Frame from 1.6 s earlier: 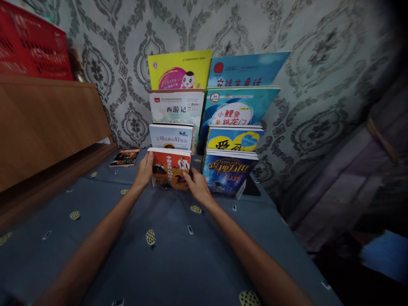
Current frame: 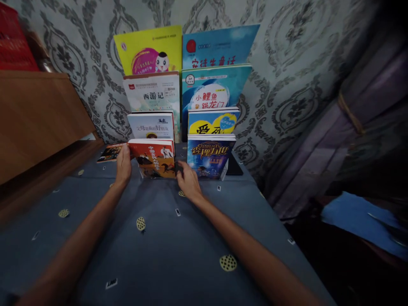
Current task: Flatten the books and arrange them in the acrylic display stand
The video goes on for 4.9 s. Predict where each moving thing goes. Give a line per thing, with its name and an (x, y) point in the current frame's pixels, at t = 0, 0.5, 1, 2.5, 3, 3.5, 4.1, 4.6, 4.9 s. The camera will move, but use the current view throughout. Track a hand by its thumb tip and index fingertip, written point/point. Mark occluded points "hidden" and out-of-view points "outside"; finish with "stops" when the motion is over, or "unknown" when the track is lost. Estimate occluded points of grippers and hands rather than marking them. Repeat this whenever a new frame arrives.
black and orange lion-cover book: (111, 153) (111, 153) (111, 153) (112, 152) (108, 159) (102, 169) (111, 191) (124, 228) (127, 235)
left hand: (126, 145)/(136, 145) (134, 148)/(140, 151) (134, 146)/(141, 151) (121, 159)/(116, 158) unknown
right hand: (179, 172)/(176, 161) (175, 172)/(173, 164) (174, 170)/(173, 166) (172, 168)/(172, 164) (171, 168)/(171, 164) (171, 169)/(172, 164) (171, 175)/(176, 162) (149, 200)/(141, 197) (148, 208)/(141, 204)

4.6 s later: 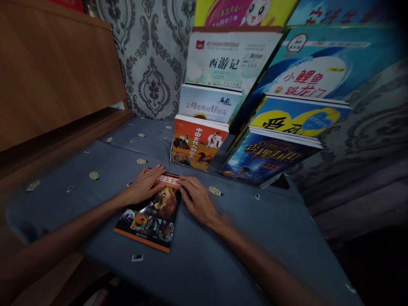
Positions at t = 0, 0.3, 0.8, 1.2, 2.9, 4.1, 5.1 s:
black and orange lion-cover book: (153, 210) (156, 219) (156, 217) (156, 216) (158, 218) (160, 219) (158, 203)
left hand: (164, 184)/(167, 170) (167, 189)/(173, 180) (156, 179)/(160, 174) (154, 177)/(161, 173) (150, 181)/(152, 176) (152, 195)/(161, 185) (172, 182)/(173, 181)
right hand: (182, 188)/(173, 183) (178, 196)/(170, 189) (185, 197)/(178, 191) (185, 198)/(180, 193) (177, 209)/(183, 196) (188, 213)/(193, 208) (189, 217)/(186, 210)

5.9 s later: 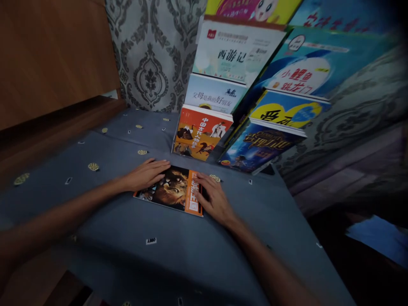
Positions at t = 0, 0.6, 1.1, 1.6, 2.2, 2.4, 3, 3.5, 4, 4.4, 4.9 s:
black and orange lion-cover book: (170, 187) (172, 189) (176, 188) (182, 193) (183, 196) (183, 195) (180, 197) (182, 197) (178, 196) stops
left hand: (164, 175)/(171, 166) (165, 175)/(169, 164) (174, 169)/(166, 168) (158, 208)/(170, 210) (189, 200)/(194, 186) (191, 197)/(194, 181) (171, 182)/(172, 172) (172, 202)/(172, 180) (167, 182)/(170, 181) (171, 181)/(174, 175) (172, 180)/(174, 175)
right hand: (195, 190)/(191, 179) (192, 199)/(189, 186) (177, 219)/(168, 217) (205, 190)/(196, 174) (217, 187)/(203, 177) (221, 183)/(208, 173) (190, 196)/(187, 179) (199, 196)/(196, 182) (203, 226)/(198, 221) (170, 189)/(169, 170) (191, 183)/(190, 167)

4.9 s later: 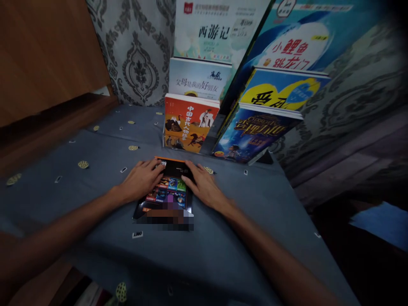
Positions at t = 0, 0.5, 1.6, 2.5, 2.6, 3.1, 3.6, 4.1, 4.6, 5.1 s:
black and orange lion-cover book: (166, 191) (167, 189) (168, 191) (169, 192) (168, 190) (162, 186) (166, 184) (167, 186) (165, 188) (156, 182)
left hand: (161, 174)/(164, 169) (162, 214)/(185, 220) (149, 195)/(160, 184) (163, 217)/(169, 195) (161, 214)/(169, 193) (179, 215)/(175, 200) (181, 210)/(181, 201) (181, 209)/(181, 200) (181, 205)/(177, 200) (177, 187)/(177, 174)
right hand: (180, 177)/(179, 160) (181, 178)/(180, 165) (142, 251)/(134, 228) (195, 198)/(189, 190) (196, 198)/(190, 191) (192, 191)/(181, 187) (194, 196)/(183, 193) (194, 198)/(183, 197) (193, 209)/(183, 211) (182, 238)/(170, 238)

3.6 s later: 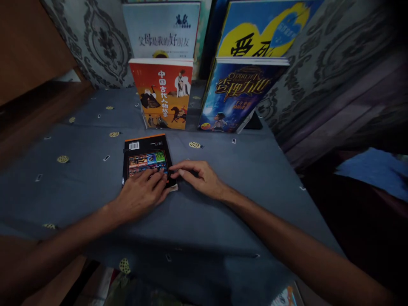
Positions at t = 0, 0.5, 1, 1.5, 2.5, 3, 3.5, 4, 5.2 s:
black and orange lion-cover book: (149, 164) (149, 165) (148, 167) (141, 165) (141, 156) (140, 156) (140, 158) (140, 159) (137, 174)
left hand: (168, 186)/(168, 178) (167, 185)/(167, 178) (166, 181)/(163, 178) (164, 166)/(162, 153) (160, 170)/(162, 163) (160, 170)/(162, 163) (152, 176)/(157, 172) (145, 153)/(149, 140) (134, 151)/(143, 147)
right hand: (178, 171)/(167, 169) (178, 172)/(168, 174) (177, 183)/(168, 187) (166, 211)/(156, 213) (177, 159)/(166, 157) (178, 164)/(166, 161) (164, 197)/(152, 191) (160, 196)/(152, 193) (163, 190)/(153, 171)

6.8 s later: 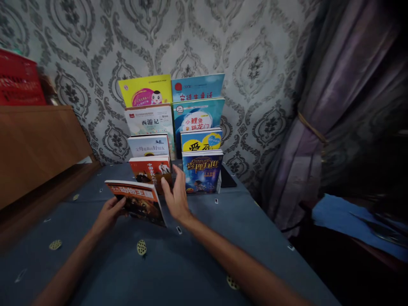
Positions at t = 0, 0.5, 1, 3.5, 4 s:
black and orange lion-cover book: (138, 202) (137, 202) (99, 165) (159, 156) (153, 158)
left hand: (129, 198)/(130, 198) (128, 197)/(129, 196) (92, 164)/(100, 164) (151, 157)/(150, 157) (144, 156)/(139, 160)
right hand: (164, 179)/(170, 166) (161, 173)/(168, 161) (166, 178)/(165, 169) (176, 194)/(179, 175) (174, 196)/(172, 175)

